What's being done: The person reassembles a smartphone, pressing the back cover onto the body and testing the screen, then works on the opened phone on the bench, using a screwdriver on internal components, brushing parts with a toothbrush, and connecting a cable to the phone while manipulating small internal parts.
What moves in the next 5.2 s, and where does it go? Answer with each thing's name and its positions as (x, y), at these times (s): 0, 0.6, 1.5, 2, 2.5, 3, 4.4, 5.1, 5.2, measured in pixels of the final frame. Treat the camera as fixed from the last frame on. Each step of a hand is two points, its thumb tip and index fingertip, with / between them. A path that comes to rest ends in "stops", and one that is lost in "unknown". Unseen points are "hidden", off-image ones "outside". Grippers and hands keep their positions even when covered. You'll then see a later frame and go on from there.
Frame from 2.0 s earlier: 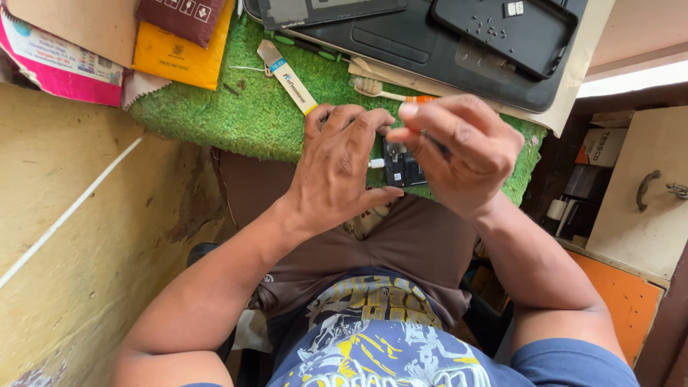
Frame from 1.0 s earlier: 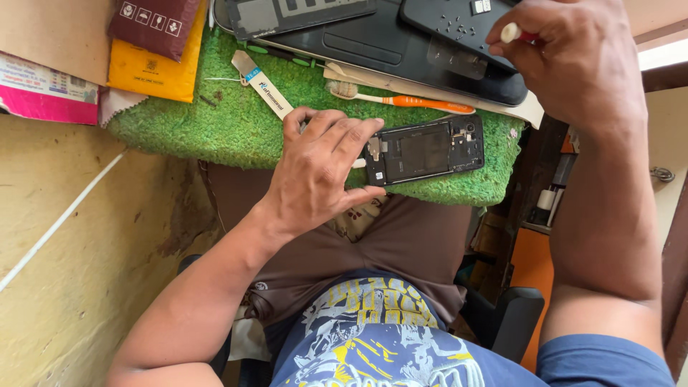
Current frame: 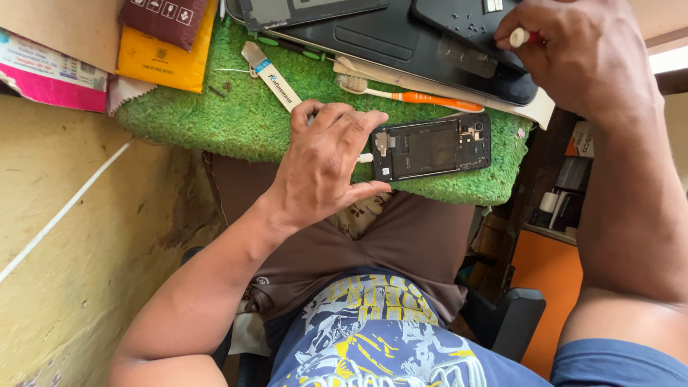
red and white precision screwdriver: (523, 39) (482, 107) (419, 185) (419, 189) (479, 153) (443, 152) (429, 154) (424, 161) (429, 154)
opened black smartphone: (431, 147) (431, 145) (440, 133) (442, 132) (440, 142) (439, 138) (432, 138) stops
left hand: (387, 192)/(382, 114) (380, 188)/(381, 115) (387, 182)/(389, 111) (387, 180)/(393, 115) (392, 182)/(394, 118) (370, 178)/(374, 174) stops
right hand: (521, 39)/(509, 35) (470, 117)/(474, 99) (414, 188)/(404, 168) (416, 189)/(402, 170) (489, 141)/(509, 82) (464, 147)/(486, 134) (438, 152)/(461, 140) (412, 161)/(434, 142) (416, 156)/(442, 135)

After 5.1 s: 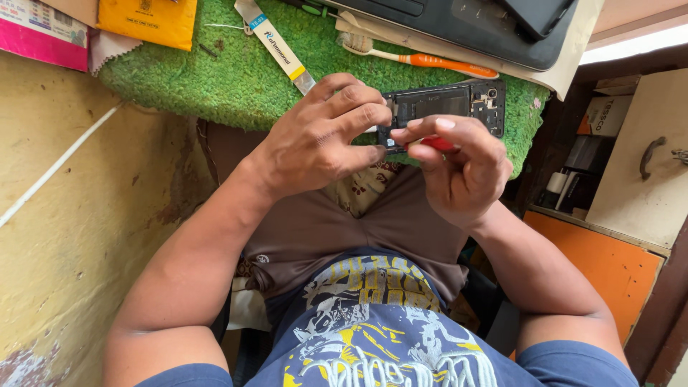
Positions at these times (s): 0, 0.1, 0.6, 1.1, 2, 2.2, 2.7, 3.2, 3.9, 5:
red and white precision screwdriver: (432, 144) (438, 136) (436, 119) (410, 154) hidden hidden hidden hidden (452, 133) (433, 150)
left hand: (368, 159)/(372, 154) (369, 161)/(374, 155) (367, 159)/(375, 156) (376, 161)/(379, 135) (392, 149)/(393, 86) (393, 152)/(393, 87) (392, 152)/(392, 92) stops
right hand: (419, 143)/(445, 122) (423, 138)/(454, 114) (418, 131)/(468, 78) (398, 155)/(421, 130) (412, 156)/(402, 150) (403, 166)/(411, 143) (407, 159)/(403, 151) (410, 151)/(407, 143) (441, 143)/(485, 100) (431, 157)/(444, 147)

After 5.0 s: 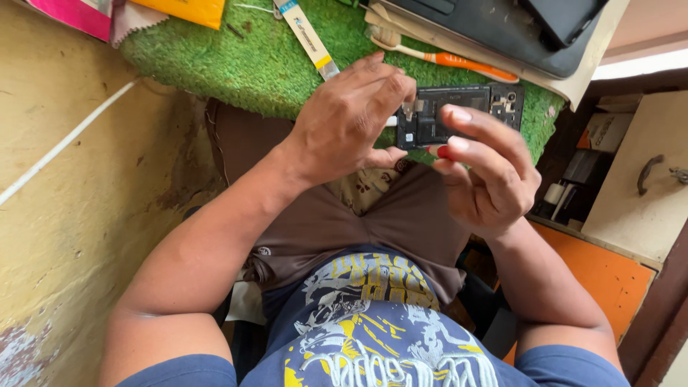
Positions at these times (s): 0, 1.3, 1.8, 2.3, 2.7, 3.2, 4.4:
red and white precision screwdriver: (442, 152) (443, 149) (448, 135) (441, 135) (436, 135) (442, 136) (508, 114)
left hand: (399, 154)/(407, 95) (401, 151)/(411, 87) (409, 140)/(416, 70) (411, 135)/(418, 64) (411, 135)/(418, 65) (414, 136)/(419, 65) (407, 142)/(419, 130)
right hand: (439, 158)/(454, 149) (446, 162)/(455, 144) (443, 147)/(451, 131) (444, 143)/(446, 134) (443, 146)/(449, 136) (452, 133)/(462, 127) (512, 104)/(549, 80)

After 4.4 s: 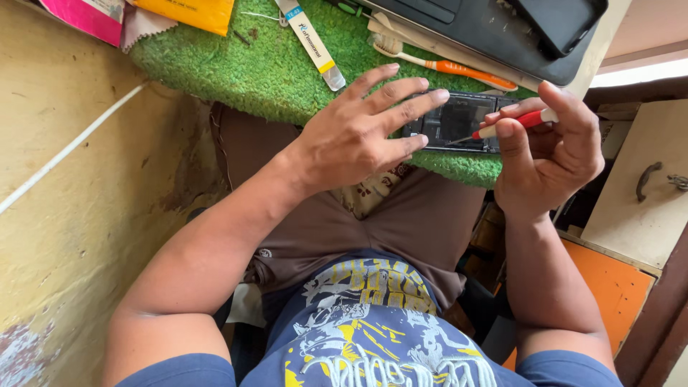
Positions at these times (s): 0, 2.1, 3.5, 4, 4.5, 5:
red and white precision screwdriver: (503, 127) (545, 15) (516, 75) (470, 69) (462, 79) (440, 88)
opened black smartphone: (464, 123) (458, 128) (460, 129) (446, 135) (443, 145) (437, 146)
left hand: (406, 152)/(418, 140) (400, 166)/(388, 107) (404, 163)/(406, 99) (398, 170)/(398, 110) (394, 177)/(393, 119) (396, 175)/(390, 121)
right hand: (508, 117)/(543, 95) (524, 35)/(528, 34) (515, 78)/(532, 10) (477, 66)/(512, 36) (464, 77)/(498, 43) (418, 88)/(452, 43)

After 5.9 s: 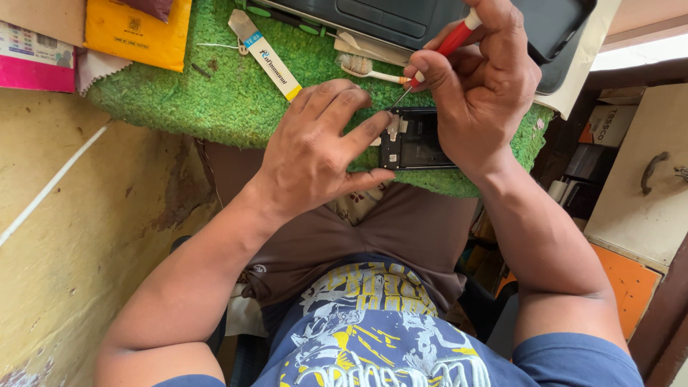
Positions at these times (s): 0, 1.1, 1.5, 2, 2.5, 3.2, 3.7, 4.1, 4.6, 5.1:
red and white precision screwdriver: (439, 54) (423, 83) (417, 94) (416, 96) (416, 98) (423, 91) (417, 85) (419, 89) (454, 70) outside
opened black smartphone: (434, 139) (418, 145) (422, 134) (424, 132) (431, 124) (433, 122) (425, 125) (425, 124) (439, 121) (452, 120)
left hand: (391, 174)/(383, 116) (393, 170)/(376, 101) (394, 165)/(378, 92) (397, 162)/(380, 89) (398, 158)/(382, 88) (397, 158)/(383, 87) (399, 157)/(383, 83) (401, 157)/(381, 86) (397, 156)/(389, 83) (396, 157)/(394, 97)
right hand: (419, 51)/(465, 1) (393, 119)/(405, 97) (407, 105)/(411, 87) (419, 91)/(420, 72) (414, 94)/(426, 70) (416, 95)/(425, 67) (404, 93)/(418, 64) (400, 91)/(425, 62) (427, 74)/(475, 26) outside

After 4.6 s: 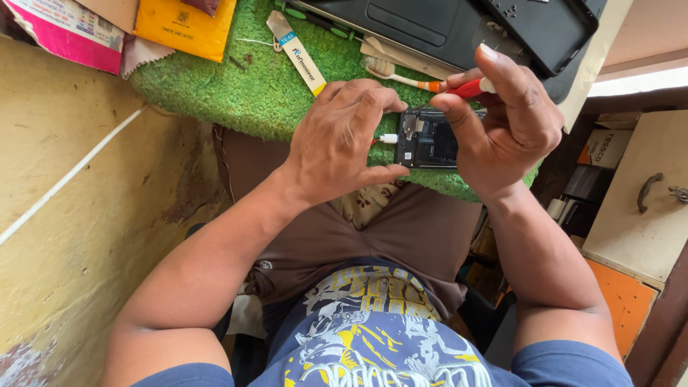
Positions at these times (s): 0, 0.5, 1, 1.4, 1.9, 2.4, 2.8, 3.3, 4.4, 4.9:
red and white precision screwdriver: (462, 91) (686, 12) (543, 8) (544, 16) (425, 146) (428, 138) (514, 93) (457, 103) (452, 100) (435, 131)
opened black smartphone: (445, 139) (458, 138) (456, 138) (458, 139) (461, 138) (463, 140) (462, 138) (445, 141) (443, 140) (456, 138)
left hand: (402, 170)/(399, 101) (401, 171)/(403, 114) (399, 173)/(395, 113) (403, 174)/(396, 113) (410, 174)/(398, 109) (412, 175)/(400, 108) (398, 173)/(396, 132) (392, 171)/(393, 136) stops
right hand: (436, 95)/(483, 53) (616, 26)/(623, 10) (526, 24)/(528, 17) (536, 28)/(537, 22) (429, 148)/(417, 133) (430, 137)/(414, 125) (497, 105)/(513, 40) (464, 99)/(495, 70) (458, 98)/(487, 70) (424, 129)/(447, 102)

